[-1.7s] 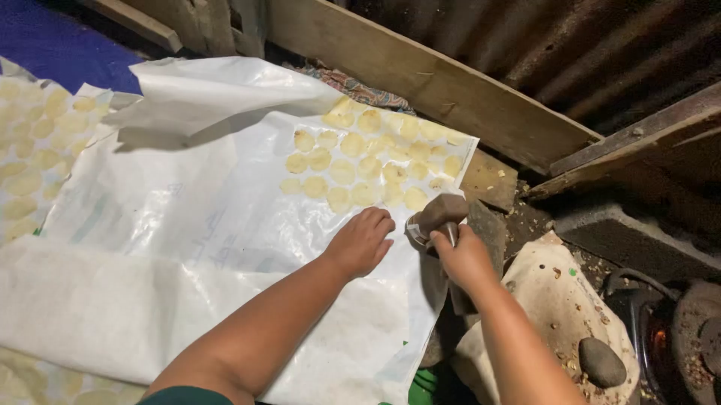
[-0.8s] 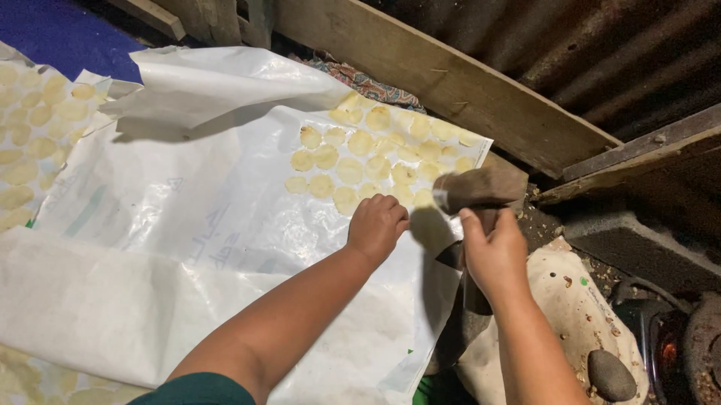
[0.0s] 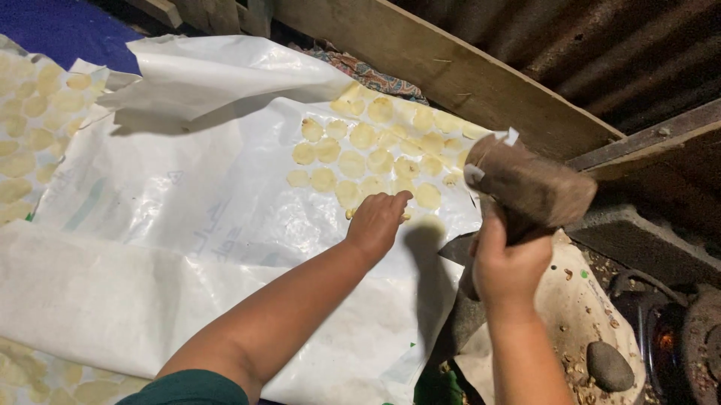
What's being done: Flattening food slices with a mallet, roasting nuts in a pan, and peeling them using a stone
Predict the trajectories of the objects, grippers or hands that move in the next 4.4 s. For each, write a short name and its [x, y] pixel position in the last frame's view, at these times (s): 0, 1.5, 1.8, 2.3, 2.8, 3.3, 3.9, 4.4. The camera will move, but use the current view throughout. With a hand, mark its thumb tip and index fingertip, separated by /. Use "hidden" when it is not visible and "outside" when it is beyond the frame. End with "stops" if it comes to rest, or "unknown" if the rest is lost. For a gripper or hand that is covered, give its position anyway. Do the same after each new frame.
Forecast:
heavy brown mallet: [523, 200] [429, 202] [440, 204] [480, 185] [404, 203] [417, 197] [390, 221] [370, 223]
white plastic sheet with flattened chips: [257, 220] [253, 229] [250, 227] [250, 227] [250, 227] [244, 231] [244, 234] [235, 236]
left hand: [400, 218]/[405, 200] [373, 219]/[371, 217] [363, 218]/[364, 213] [373, 218]/[377, 198] [345, 235]/[342, 227] [333, 214]/[328, 207] [334, 221]/[333, 217] [311, 224]/[321, 216]
right hand: [489, 211]/[500, 203] [404, 218]/[431, 213] [411, 225]/[423, 226] [457, 202]/[469, 199] [388, 222]/[409, 226] [403, 213]/[424, 214] [375, 252]/[398, 248] [357, 239]/[379, 241]

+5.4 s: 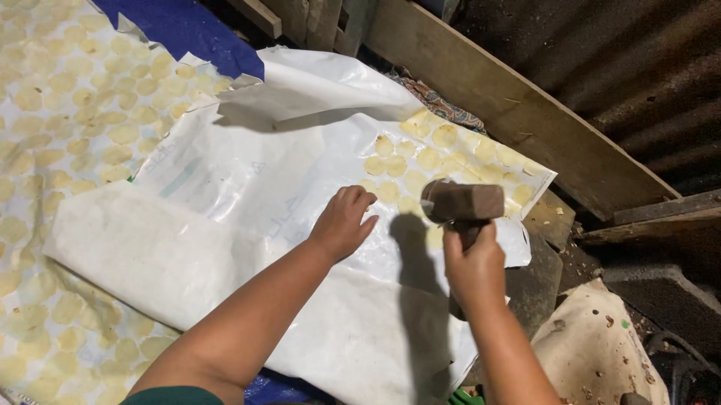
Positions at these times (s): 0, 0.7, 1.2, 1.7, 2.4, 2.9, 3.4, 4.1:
heavy brown mallet: [464, 216] [444, 208] [404, 222] [466, 201] [407, 209] [411, 189] [375, 204] [459, 324]
white plastic sheet with flattened chips: [310, 227] [311, 224] [305, 223] [305, 223] [305, 223] [305, 223] [305, 223] [325, 212]
left hand: [376, 220]/[372, 203] [384, 222]/[378, 218] [353, 214]/[364, 210] [374, 217]/[383, 204] [339, 220]/[342, 213] [352, 213]/[359, 189] [326, 213]/[338, 197] [459, 229]/[467, 196]
right hand: [444, 230]/[465, 229] [425, 225]/[444, 235] [398, 238]/[417, 240] [446, 206]/[455, 208] [396, 228]/[418, 226] [396, 208]/[417, 218] [371, 222]/[389, 221] [447, 345]/[471, 330]

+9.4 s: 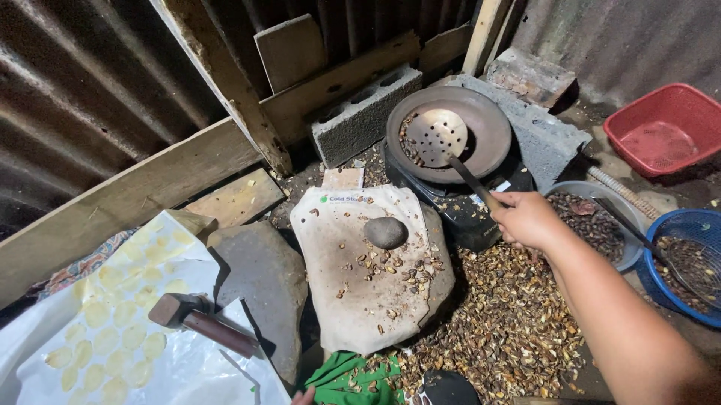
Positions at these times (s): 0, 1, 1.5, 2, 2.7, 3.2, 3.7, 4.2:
long-handled perforated metal skimmer: [456, 163] [463, 172] [463, 172] [473, 166] [422, 229] [454, 160] stops
round grey stone: [385, 233] [385, 233] [385, 233] [385, 233] [385, 233] [385, 233] [403, 261] [389, 271]
handful of roasted nuts: hidden [420, 142] [415, 148] [424, 149] [356, 234] [345, 251] [334, 267] [322, 284]
right hand: [495, 209]/[496, 196] [525, 205]/[507, 187] [529, 192]/[520, 183] [542, 194]/[533, 182] [520, 286]/[502, 250] [441, 206]/[428, 185] [396, 271]/[391, 244] [383, 277]/[380, 256]

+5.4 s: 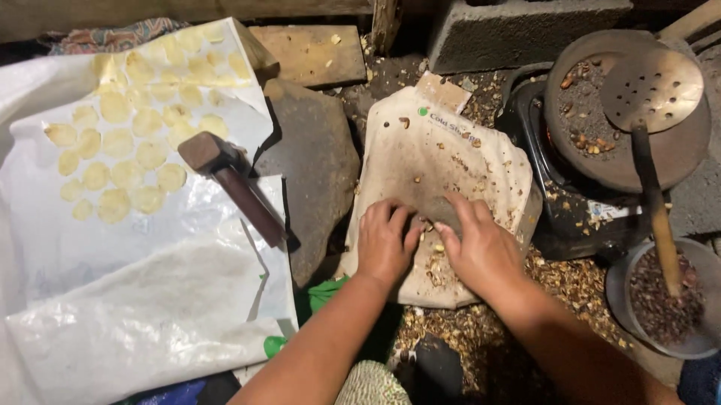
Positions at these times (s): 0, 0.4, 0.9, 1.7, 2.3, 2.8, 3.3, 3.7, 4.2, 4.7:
round grey stone: [444, 214] [439, 209] [421, 216] [410, 210] [440, 221] [427, 204] [430, 206] [423, 199] [394, 204] [407, 206]
left hand: [419, 225]/[411, 212] [403, 224]/[405, 211] [406, 222]/[408, 204] [394, 228]/[390, 209] [407, 220]/[405, 213] [393, 226]/[397, 210] [405, 221]/[400, 208] [387, 218]/[395, 201] [387, 228]/[371, 196] [395, 235]/[377, 199]
right hand: [443, 230]/[442, 199] [436, 218]/[441, 189] [429, 228]/[425, 201] [415, 226]/[409, 195] [438, 238]/[435, 208] [429, 220]/[428, 189] [435, 223]/[432, 192] [417, 215]/[422, 184] [399, 220]/[391, 186] [409, 219]/[404, 191]

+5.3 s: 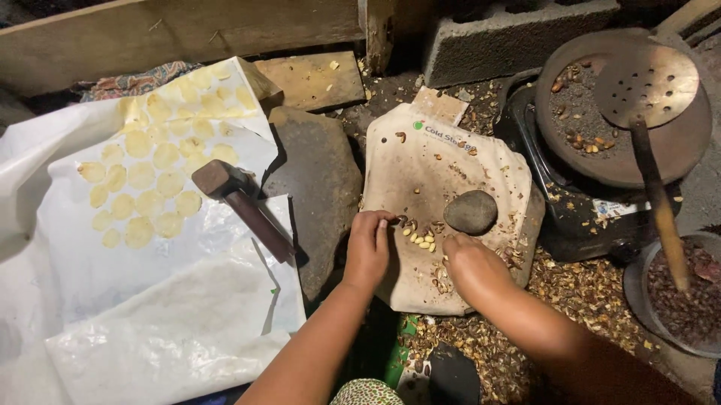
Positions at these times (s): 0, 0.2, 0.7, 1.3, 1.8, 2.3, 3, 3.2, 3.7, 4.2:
heavy brown mallet: [238, 201] [238, 201] [238, 201] [238, 201] [238, 201] [238, 201] [238, 201] [238, 201] [270, 212] [202, 103]
white plastic sheet with flattened chips: [130, 247] [130, 247] [130, 247] [130, 247] [130, 247] [130, 247] [130, 247] [130, 247] [130, 247] [118, 275]
handful of roasted nuts: [420, 239] [425, 238] [423, 235] [421, 254] [467, 263] [488, 276] [275, 251] [140, 228] [151, 222] [159, 218]
left hand: [385, 220]/[393, 218] [412, 235]/[407, 224] [410, 237]/[418, 232] [409, 232]/[423, 236] [370, 300]/[376, 295] [367, 310]/[365, 304] [284, 221]/[295, 234] [142, 197]/[156, 202] [160, 210]/[161, 206] [237, 169]/[222, 142]
right hand: [449, 261]/[448, 252] [438, 250]/[438, 240] [424, 248]/[423, 231] [429, 223]/[406, 236] [454, 246]/[443, 243] [479, 291]/[476, 289] [375, 277]/[352, 268] [278, 244]/[285, 226] [265, 225]/[297, 207] [198, 131]/[223, 132]

